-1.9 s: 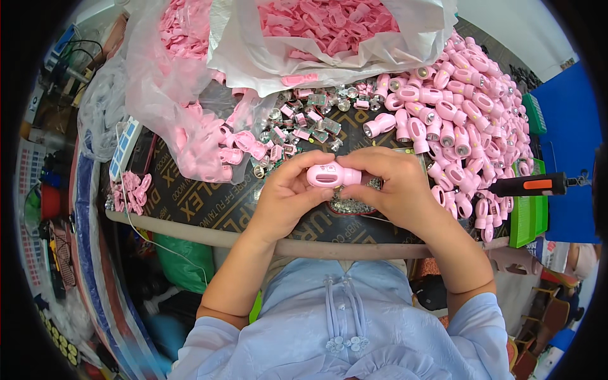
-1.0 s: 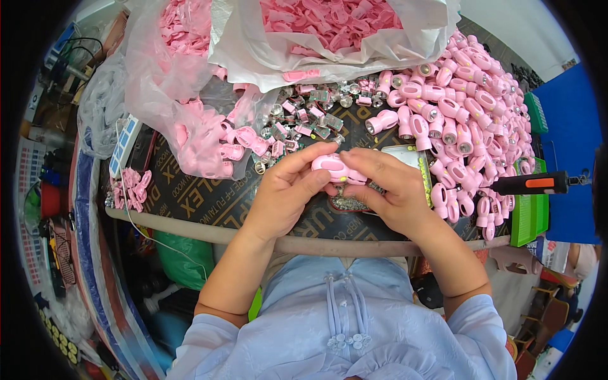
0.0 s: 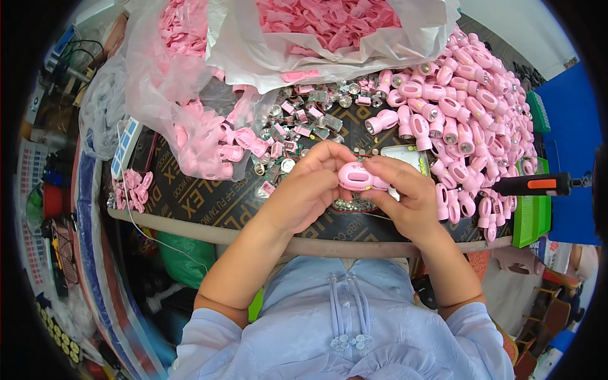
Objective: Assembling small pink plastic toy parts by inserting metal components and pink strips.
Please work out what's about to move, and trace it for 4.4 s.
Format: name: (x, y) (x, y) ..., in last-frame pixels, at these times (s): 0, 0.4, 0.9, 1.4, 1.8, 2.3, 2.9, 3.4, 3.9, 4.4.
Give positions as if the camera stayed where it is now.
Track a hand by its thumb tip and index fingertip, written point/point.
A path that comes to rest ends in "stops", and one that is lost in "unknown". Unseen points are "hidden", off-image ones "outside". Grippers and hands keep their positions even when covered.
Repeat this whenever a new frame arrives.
pink toy flashlight: (363, 177) (379, 168) (386, 165) (377, 172) (378, 172) (376, 179) (392, 166) (385, 167) (380, 174) (455, 102)
left hand: (339, 175)/(353, 157) (343, 180)/(348, 169) (346, 181)/(349, 177) (345, 174)/(348, 166) (345, 179)/(350, 172) (359, 194)/(368, 162) (366, 183)/(367, 160) (365, 179)/(361, 148) (366, 189)/(372, 157) (331, 165)/(335, 129)
right hand: (365, 196)/(366, 163) (380, 188)/(386, 154) (387, 185)/(392, 152) (377, 190)/(381, 157) (380, 186)/(384, 156) (379, 200)/(385, 166) (400, 184)/(404, 158) (395, 183)/(398, 156) (386, 190)/(388, 162) (460, 116)/(464, 99)

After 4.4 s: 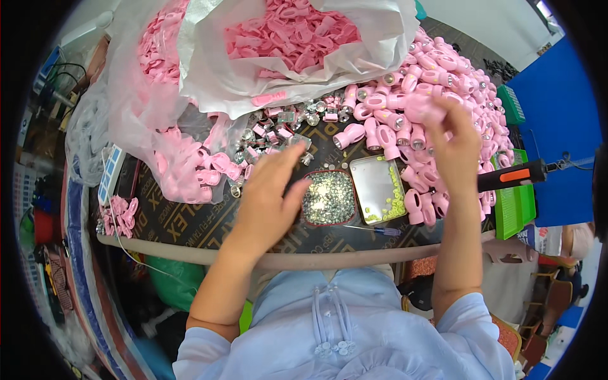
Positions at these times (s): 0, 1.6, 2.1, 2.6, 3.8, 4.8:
pink flashlight shell half: (226, 166) (226, 166) (234, 163) (316, 192) (319, 191) (325, 187)
LED module with silver reflector: hidden (331, 160) (356, 157) (316, 154) (327, 185) (330, 183)
left hand: (303, 182)/(303, 148) (231, 138)/(236, 125) (232, 173)/(231, 153) (323, 195)/(315, 171) (312, 185)/(324, 175) (315, 186)/(325, 171)
right hand: (428, 121)/(430, 104) (343, 168)/(342, 156) (366, 154)/(355, 148) (321, 161)/(322, 149) (334, 192)/(332, 179) (348, 187)/(343, 177)

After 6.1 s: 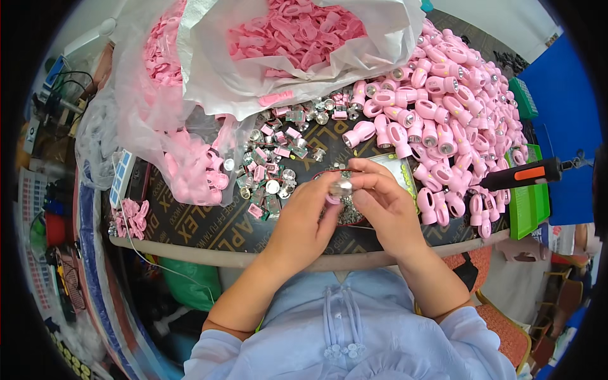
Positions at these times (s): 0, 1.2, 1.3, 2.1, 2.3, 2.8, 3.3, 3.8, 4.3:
pink flashlight shell half: (333, 197) (320, 198) (320, 198) (324, 201) (327, 199) (317, 206) (291, 194) (287, 190) (296, 191)
LED module with silver reflector: (341, 189) (329, 195) (329, 195) (327, 198) (330, 197) (322, 204) (293, 189) (289, 183) (297, 187)
left hand: (335, 206)/(337, 176) (331, 207)/(326, 201) (331, 207)/(325, 202) (328, 208)/(329, 181) (328, 209)/(331, 182) (332, 214)/(330, 194) (295, 188)/(295, 175) (282, 177)/(287, 165) (289, 178)/(298, 162)
right hand: (351, 200)/(351, 179) (351, 195)/(348, 189) (350, 196)/(347, 190) (341, 201)/(341, 195) (340, 200)/(344, 194) (340, 210)/(336, 204) (427, 176)/(442, 129) (353, 166)/(345, 153) (352, 168)/(347, 163)

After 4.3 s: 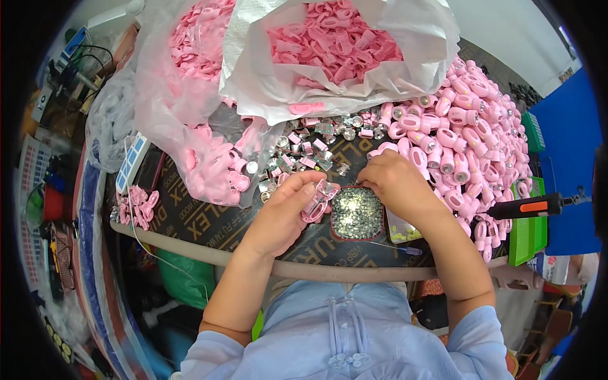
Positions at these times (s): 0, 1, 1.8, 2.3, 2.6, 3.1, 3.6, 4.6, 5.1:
pink flashlight shell half: (319, 202) (334, 208) (347, 213) (359, 207) (358, 211) (357, 205) (350, 203) (314, 187) (317, 188)
LED module with silver reflector: (320, 199) (337, 206) (348, 211) (360, 206) (359, 210) (357, 203) (350, 200) (317, 184) (318, 185)
small yellow switch button: hidden hidden hidden (393, 219) (370, 217) hidden hidden (322, 191) (322, 193)
pink toy flashlight: (385, 149) (385, 149) (385, 149) (385, 149) (385, 149) (385, 149) (385, 149) (385, 149) (362, 164)
left hand: (315, 189)/(323, 175) (330, 213)/(332, 197) (344, 225)/(347, 202) (355, 221)/(355, 197) (356, 222)/(357, 197) (349, 217)/(351, 193) (346, 217)/(346, 190) (312, 206)/(301, 182) (314, 206)/(304, 182)
right hand: (371, 186)/(367, 180) (406, 194)/(407, 190) (423, 223)/(418, 218) (396, 224)/(396, 216) (378, 222)/(378, 215) (376, 219)/(373, 208) (374, 221)/(370, 208) (394, 148)/(384, 142) (373, 167)/(365, 155)

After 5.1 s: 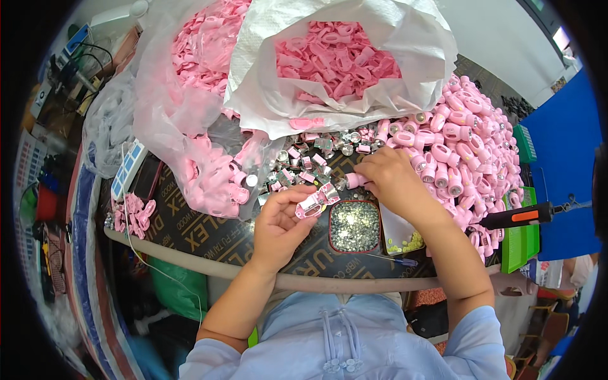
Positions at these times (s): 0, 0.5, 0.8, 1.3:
right hand: (370, 181)/(363, 170) (364, 104)/(360, 97) (346, 86)/(339, 80) (352, 97)/(351, 90)

